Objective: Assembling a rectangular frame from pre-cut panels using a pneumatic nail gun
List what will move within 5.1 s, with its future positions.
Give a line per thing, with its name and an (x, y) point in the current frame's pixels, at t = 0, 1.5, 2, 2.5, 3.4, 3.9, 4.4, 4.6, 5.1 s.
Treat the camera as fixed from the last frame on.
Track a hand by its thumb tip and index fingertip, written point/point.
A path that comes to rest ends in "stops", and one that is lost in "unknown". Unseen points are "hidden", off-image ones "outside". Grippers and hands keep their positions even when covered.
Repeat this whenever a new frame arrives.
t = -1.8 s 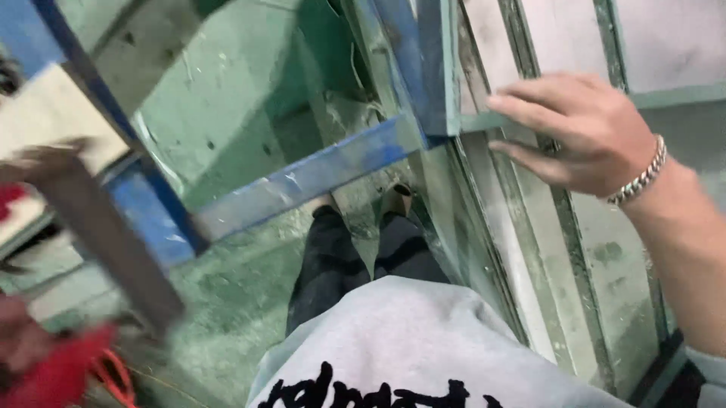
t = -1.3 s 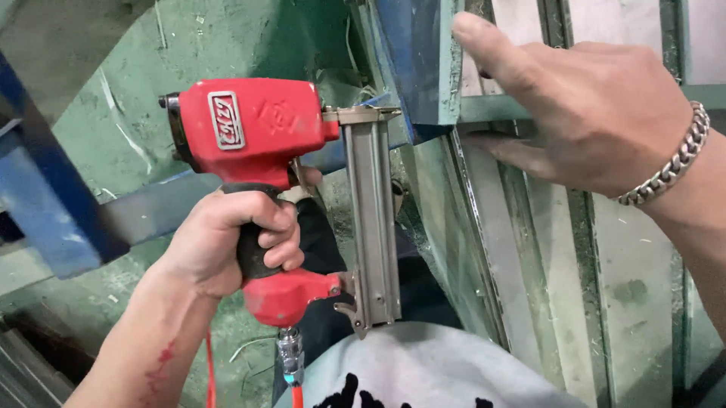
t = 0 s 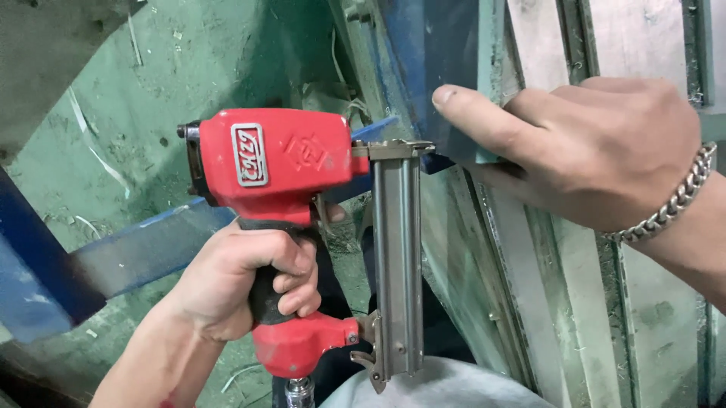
red pneumatic nail gun: (293, 195) (295, 197) (294, 202) (279, 210) (268, 214) (269, 214) (282, 199) (287, 197) (288, 196)
L-shaped assembly of dark green-edged panels: (482, 79) (476, 77) (479, 73) (480, 62) (447, 146) (446, 152) (472, 149) (481, 149) (477, 139)
left hand: (301, 265)/(275, 278) (301, 266)/(344, 227) (302, 263)/(341, 232) (289, 288)/(328, 257) (286, 302)/(330, 252) (295, 312)/(333, 256) (291, 285)/(339, 240) (293, 278)/(340, 234) (293, 276)/(343, 231)
right hand: (462, 152)/(447, 98) (495, 144)/(446, 106) (462, 180)/(440, 102) (482, 202)/(479, 84) (591, 155)/(608, 115) (593, 170)/(604, 117) (592, 177)/(603, 115) (591, 172)/(603, 118) (590, 167)/(603, 111)

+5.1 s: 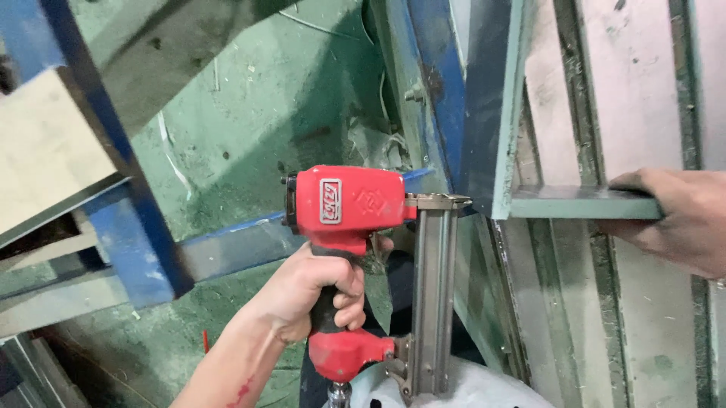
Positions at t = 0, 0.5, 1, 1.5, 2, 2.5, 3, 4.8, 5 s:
red pneumatic nail gun: (355, 230) outside outside outside outside outside hidden hidden hidden
L-shaped assembly of dark green-edged panels: (503, 195) (495, 176) (497, 176) (529, 199) outside outside outside outside outside
left hand: (351, 288)/(388, 259) outside outside (421, 2)/outside (549, 221)/(557, 212) (565, 246)/(580, 225) outside outside outside
right hand: (601, 229)/(615, 184) (652, 235)/outside (642, 162)/(620, 186) (617, 202)/(627, 214) outside outside (721, 221)/(711, 225) unknown

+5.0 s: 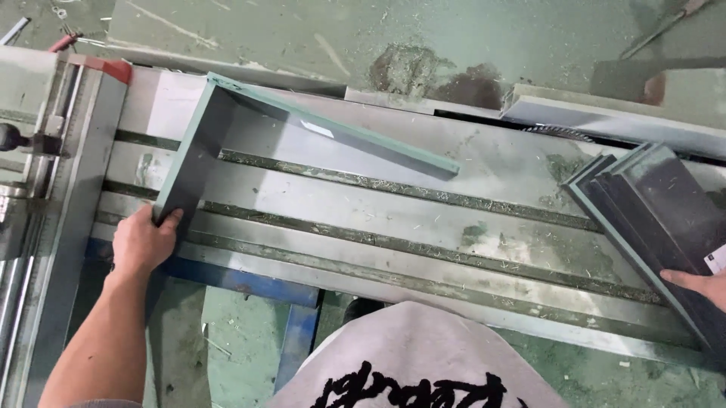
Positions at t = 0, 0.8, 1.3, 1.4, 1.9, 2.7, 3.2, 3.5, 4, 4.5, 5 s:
L-shaped assembly of dark green-edged panels: (222, 99) (221, 98) (197, 84) (202, 81) (272, 60) (220, 75) (194, 102) (256, 100) (251, 92) (251, 92) (308, 110)
dark green-edged panel: hidden hidden (684, 214) (684, 213) (684, 219) (680, 225) (686, 225) (685, 230) (562, 240) (283, 284) (259, 346)
left hand: (177, 212)/(156, 225) (180, 213)/(165, 231) (183, 205)/(173, 222) (184, 202)/(173, 220) (205, 172)/(179, 196) (191, 205)/(168, 234) (160, 229)/(133, 259) (174, 196)/(152, 203) (378, 247)/(362, 181) (226, 382)/(183, 405) outside

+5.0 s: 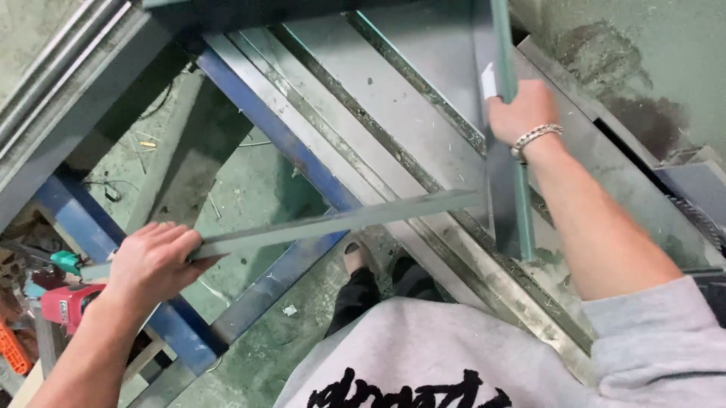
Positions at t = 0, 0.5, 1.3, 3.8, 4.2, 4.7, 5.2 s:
red pneumatic nail gun: (68, 308) hidden hidden (165, 268) (612, 368) (563, 306) (543, 303)
L-shaped assembly of dark green-edged panels: (490, 34) (539, 144) (531, 179) (508, 196) stops
dark green-edged panel: (295, 231) (319, 197) (342, 164) (326, 161) (326, 161) (349, 173) (355, 180)
left hand: (220, 259)/(188, 256) (256, 194)/(235, 184) (275, 142)/(276, 126) (204, 342)/(187, 341) outside/(522, 378) (463, 243)/(465, 241) (467, 244)/(467, 241)
right hand: (491, 98)/(495, 114) (548, 124)/(570, 130) (469, 244)/(486, 245) (350, 347)/(359, 298) (609, 394)/(552, 356) (587, 326)/(547, 315) (521, 333)/(532, 359)

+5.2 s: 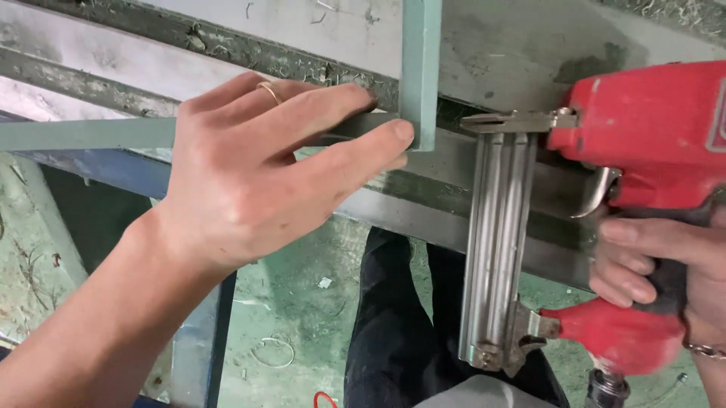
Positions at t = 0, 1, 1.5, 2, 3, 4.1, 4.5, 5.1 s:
red pneumatic nail gun: (641, 164) (645, 117) (679, 42) (717, 31) stops
L-shaped assembly of dark green-edged panels: (421, 68) (421, 68) (421, 68) outside outside outside outside outside
dark green-edged panel: (142, 134) (132, 134) (113, 137) (58, 132) (56, 127) (42, 120) (50, 121) (61, 121)
left hand: (406, 144)/(396, 140) (394, 144)/(413, 143) (404, 145)/(408, 155) (383, 115)/(401, 139) (358, 141)/(400, 130) (336, 137)/(394, 135) stops
right hand: (607, 228)/(647, 263) (605, 183)/(647, 220) (628, 87)/(710, 129) (400, 142)/(443, 142) (418, 129)/(438, 137) (421, 130)/(436, 135) (416, 130)/(432, 135) (413, 133)/(429, 133)

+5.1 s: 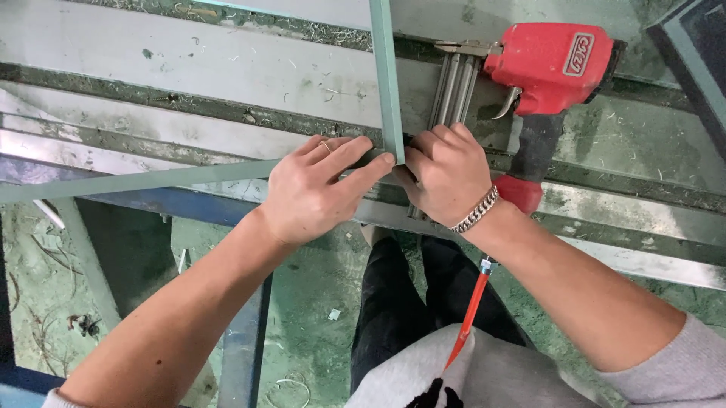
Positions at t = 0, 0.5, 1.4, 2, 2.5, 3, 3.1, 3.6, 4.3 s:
red pneumatic nail gun: (542, 93) (542, 93) (542, 93) (542, 93) (542, 93) (538, 96) (539, 95) (523, 166) (515, 168)
L-shaped assembly of dark green-edged panels: (387, 77) (386, 82) (388, 104) stops
dark green-edged panel: (181, 177) (186, 176) (203, 178) stops
left hand: (357, 166)/(388, 163) (362, 166)/(388, 163) (364, 156)/(386, 161) (366, 154)/(386, 159) (366, 155)/(386, 161) (365, 150)/(389, 160) (369, 148)/(389, 160) (376, 155)/(390, 160) (371, 157)/(390, 163)
right hand: (398, 162)/(408, 161) (400, 161)/(406, 160) (392, 159)/(405, 157) (391, 159)/(406, 154) (398, 159)/(406, 160) (514, 131)/(528, 132) (515, 136)/(527, 133) (530, 213)/(546, 220) (528, 215)/(545, 221)

